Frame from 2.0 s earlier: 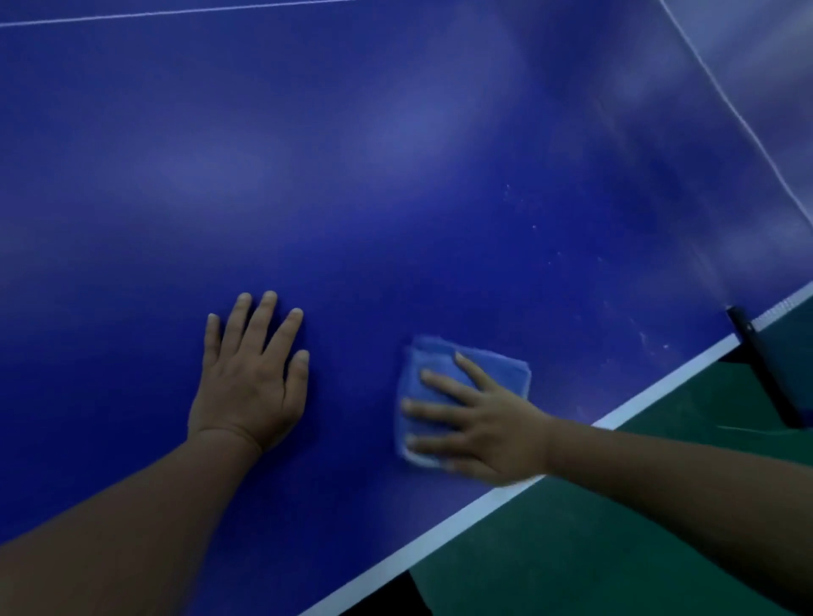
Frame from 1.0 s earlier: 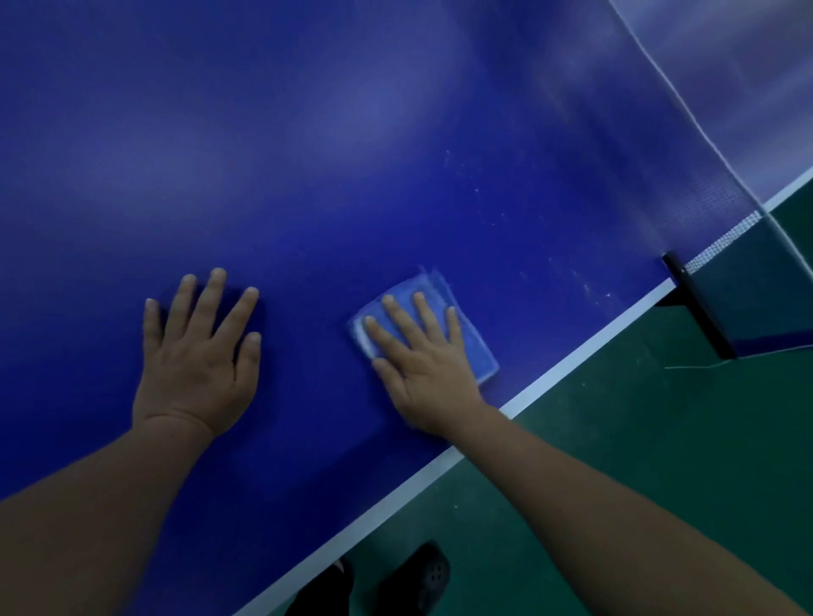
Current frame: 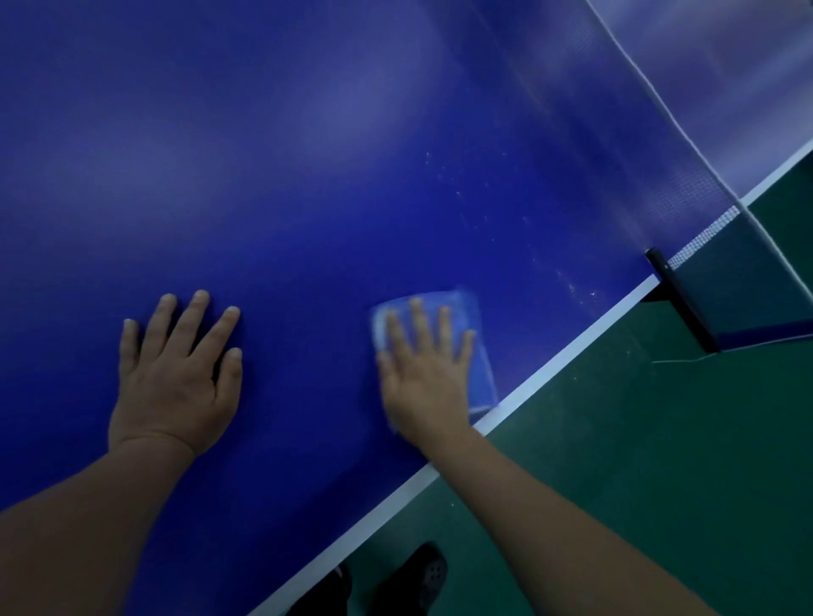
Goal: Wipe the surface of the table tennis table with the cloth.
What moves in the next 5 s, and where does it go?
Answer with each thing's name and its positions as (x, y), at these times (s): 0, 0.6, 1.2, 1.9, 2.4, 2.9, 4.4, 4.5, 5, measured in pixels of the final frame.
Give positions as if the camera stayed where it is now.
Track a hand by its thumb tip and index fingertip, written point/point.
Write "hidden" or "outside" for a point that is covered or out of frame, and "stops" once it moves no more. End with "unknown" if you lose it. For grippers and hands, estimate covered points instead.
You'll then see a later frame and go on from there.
blue cloth: (433, 358) (473, 331) (449, 211) (337, 42) (346, 25) (338, 12) (457, 57) (443, 47) (474, 82)
left hand: (231, 349)/(223, 310) (230, 350)/(224, 312) (235, 333)/(218, 315) (309, 122)/(268, 111) (306, 133)/(271, 127) (307, 133)/(271, 129) stops
right hand: (389, 350)/(395, 311) (440, 358)/(423, 323) (436, 250)/(405, 235) (320, 66)/(288, 50) (303, 16)/outside outside (423, 55)/(429, 26) (407, 47)/(408, 20) (440, 82)/(442, 59)

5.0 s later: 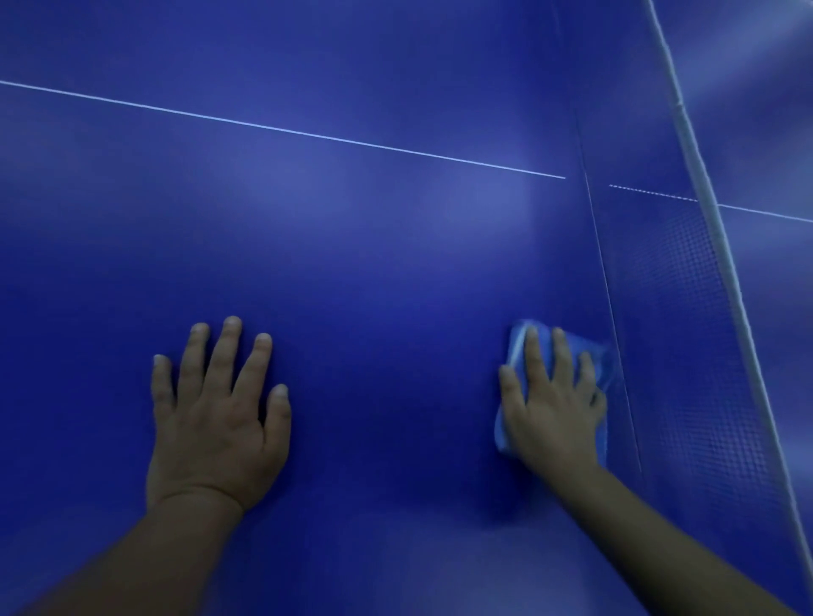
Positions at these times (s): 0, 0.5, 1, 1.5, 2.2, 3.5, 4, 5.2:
blue cloth: (554, 394) (482, 362) (448, 276) (536, 360) outside outside outside outside
left hand: (278, 387)/(253, 342) (279, 387)/(256, 339) (278, 386)/(254, 338) (280, 390)/(254, 332) outside/(303, 544) outside/(305, 545) outside/(305, 539) outside/(305, 545)
right hand: (507, 371)/(531, 332) (446, 402)/(419, 365) (405, 301)/(388, 258) (487, 351)/(487, 303) outside outside outside outside

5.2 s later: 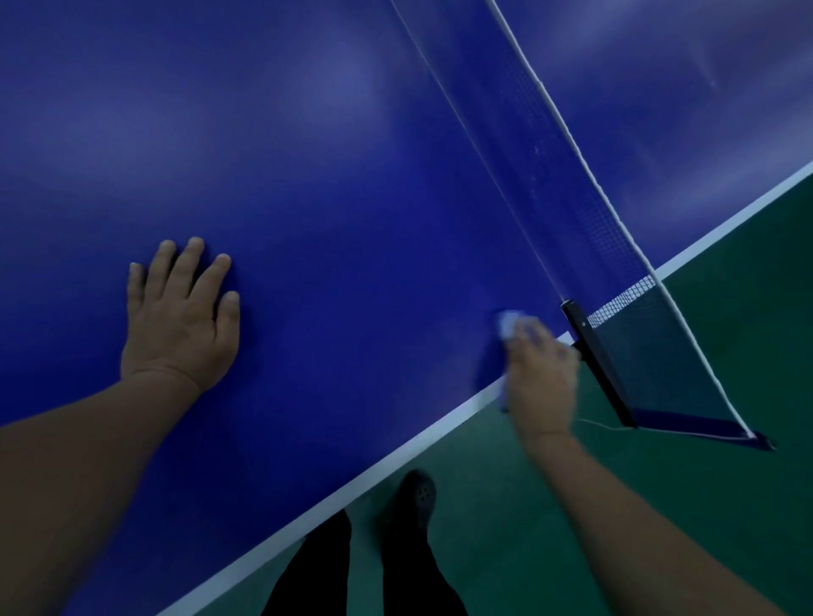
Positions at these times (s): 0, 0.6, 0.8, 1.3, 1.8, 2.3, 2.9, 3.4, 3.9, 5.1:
blue cloth: (521, 352) (421, 283) (389, 236) (307, 36) outside outside (384, 47) (469, 196) (526, 304) (558, 332)
left hand: (229, 292)/(215, 258) (231, 294)/(216, 260) (231, 240)/(211, 216) (262, 138)/(237, 118) (262, 146)/(236, 120) (266, 147)/(240, 121) (276, 135)/(245, 110) (276, 144)/(259, 123) (421, 319)/(416, 288) (426, 324)/(418, 295)
right hand: (526, 359)/(516, 328) (384, 268)/(394, 241) (348, 224)/(351, 196) (270, 7)/outside outside outside (359, 12)/outside (451, 163)/(475, 147) (512, 275)/(535, 260) (552, 325)/(562, 300)

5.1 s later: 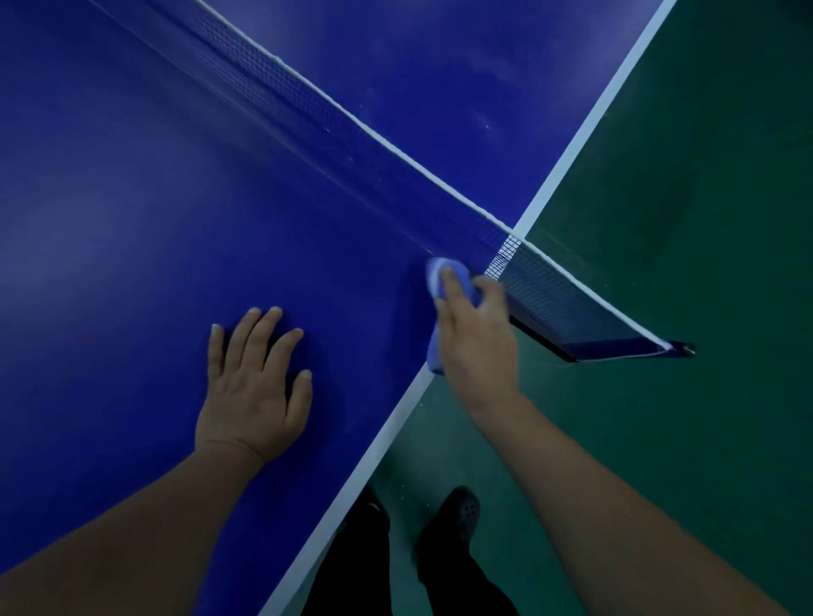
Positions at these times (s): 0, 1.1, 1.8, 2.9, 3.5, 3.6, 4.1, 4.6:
blue cloth: (451, 309) (407, 318) (280, 500) (386, 324) (579, 431) (632, 435) (763, 289) (639, 118)
left hand: (302, 370)/(292, 335) (127, 538)/(107, 496) outside/(71, 594) outside/(85, 589) (490, 540)/(459, 493) (557, 519)/(525, 477) (768, 358)/(717, 331) (640, 226)/(591, 224)
right hand: (441, 305)/(442, 273) (375, 309)/(372, 275) (279, 552)/(238, 548) (350, 328)/(346, 287) (577, 426)/(565, 396) (632, 431)/(617, 399) (761, 289)/(743, 260) (637, 110)/(613, 93)

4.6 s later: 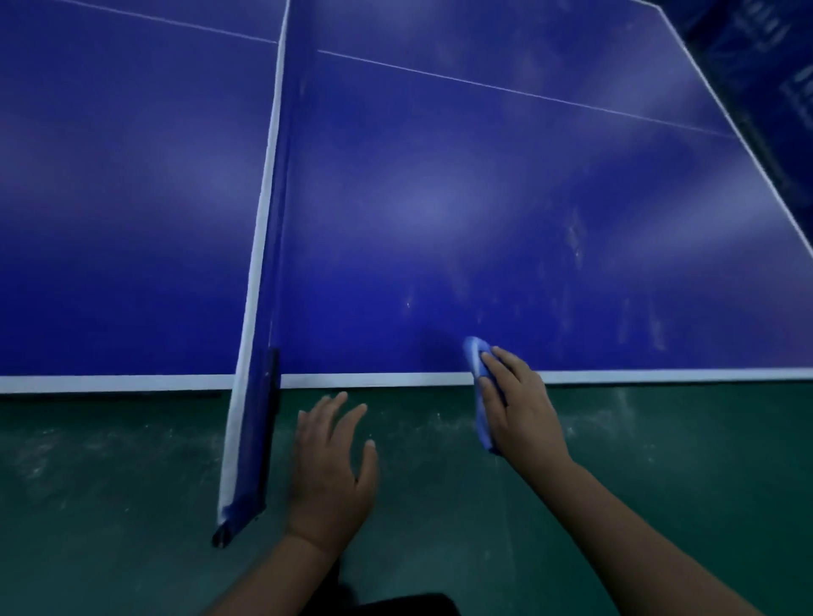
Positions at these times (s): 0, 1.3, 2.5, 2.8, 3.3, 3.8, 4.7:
blue cloth: (485, 391) (406, 243) (345, 343) (340, 343) (337, 348) (370, 209) (492, 286)
left hand: (368, 443)/(361, 414) (324, 411)/(283, 398) (331, 421)/(280, 415) (332, 428)/(280, 423) (327, 427)/(277, 424) (318, 420)/(277, 415) (375, 314)/(361, 292)
right hand: (482, 381)/(484, 357) (382, 241)/(373, 219) (328, 375)/(300, 362) (316, 372)/(290, 355) (323, 373)/(291, 365) (348, 206)/(339, 185) (466, 298)/(450, 281)

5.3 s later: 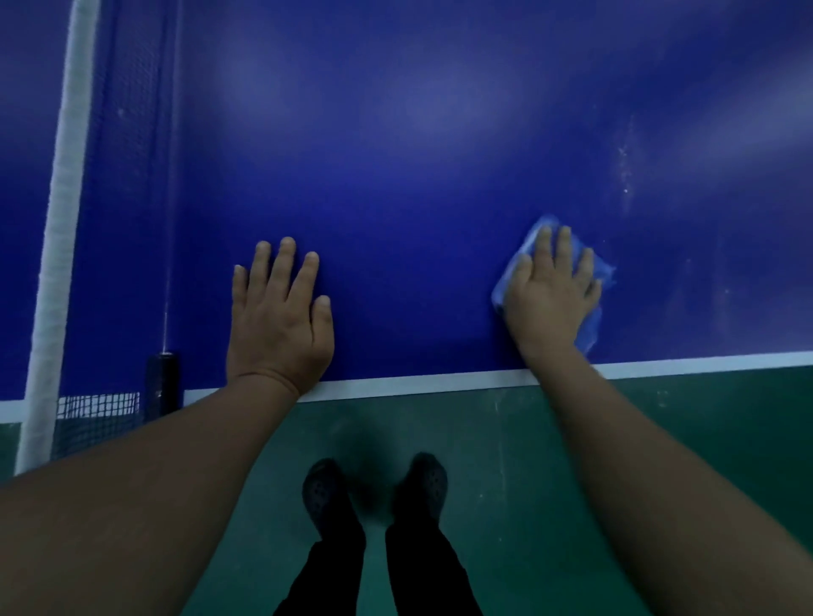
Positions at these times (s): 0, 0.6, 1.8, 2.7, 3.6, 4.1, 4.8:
blue cloth: (554, 285) (493, 332) (601, 222) (495, 150) outside outside (436, 133)
left hand: (320, 294)/(304, 252) (322, 296)/(302, 252) (320, 296)/(302, 258) (318, 296)/(304, 258) (309, 295)/(292, 269) (308, 282)/(290, 269) (273, 140)/(249, 130)
right hand: (529, 255)/(551, 226) (459, 317)/(468, 279) (588, 187)/(614, 168) (467, 118)/(488, 91) (242, 10)/outside outside (408, 150)/(381, 135)

